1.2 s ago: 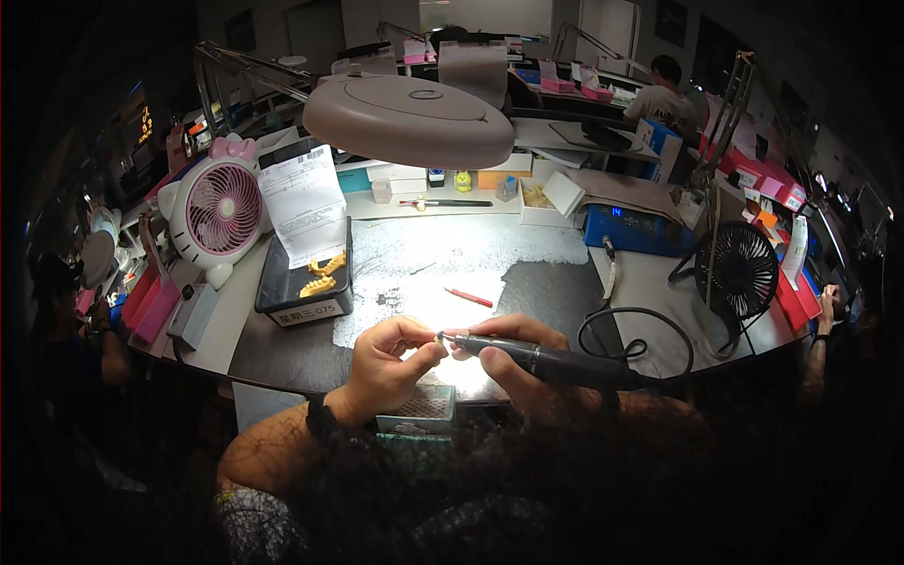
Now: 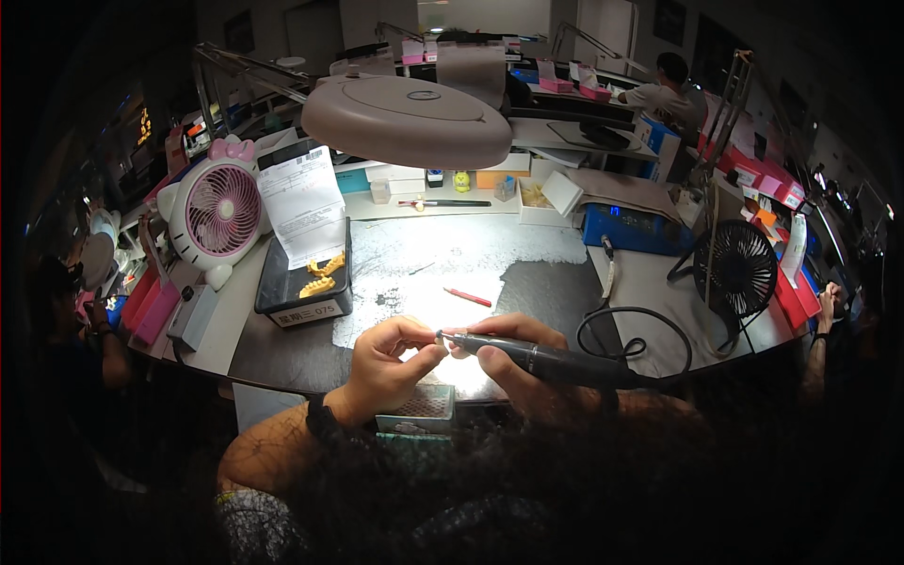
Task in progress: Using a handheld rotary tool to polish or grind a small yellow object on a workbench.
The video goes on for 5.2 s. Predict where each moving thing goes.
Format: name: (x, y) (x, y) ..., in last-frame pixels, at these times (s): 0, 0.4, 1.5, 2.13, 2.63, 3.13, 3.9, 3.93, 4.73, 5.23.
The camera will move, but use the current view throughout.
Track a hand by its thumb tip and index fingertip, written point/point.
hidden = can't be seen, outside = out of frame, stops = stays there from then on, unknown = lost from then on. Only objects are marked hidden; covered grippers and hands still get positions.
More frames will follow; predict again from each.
dark gray handheld rotary tool: (551, 363) (552, 362) (523, 364) (522, 371) (513, 377) (514, 375) (525, 366) (526, 366) stops
small pale yellow dental crown: (438, 340) (439, 341) (441, 342) (443, 346) (446, 348) (451, 354) (452, 353) (452, 353) (454, 361) (452, 363)
right hand: (479, 354)/(469, 333) (479, 353)/(469, 333) (464, 366)/(466, 319) (463, 375)/(465, 326) (463, 358)/(462, 327) (461, 360)/(463, 323) (464, 360)/(463, 318) (463, 361)/(463, 319) (461, 365)/(459, 323) (459, 369)/(459, 324)

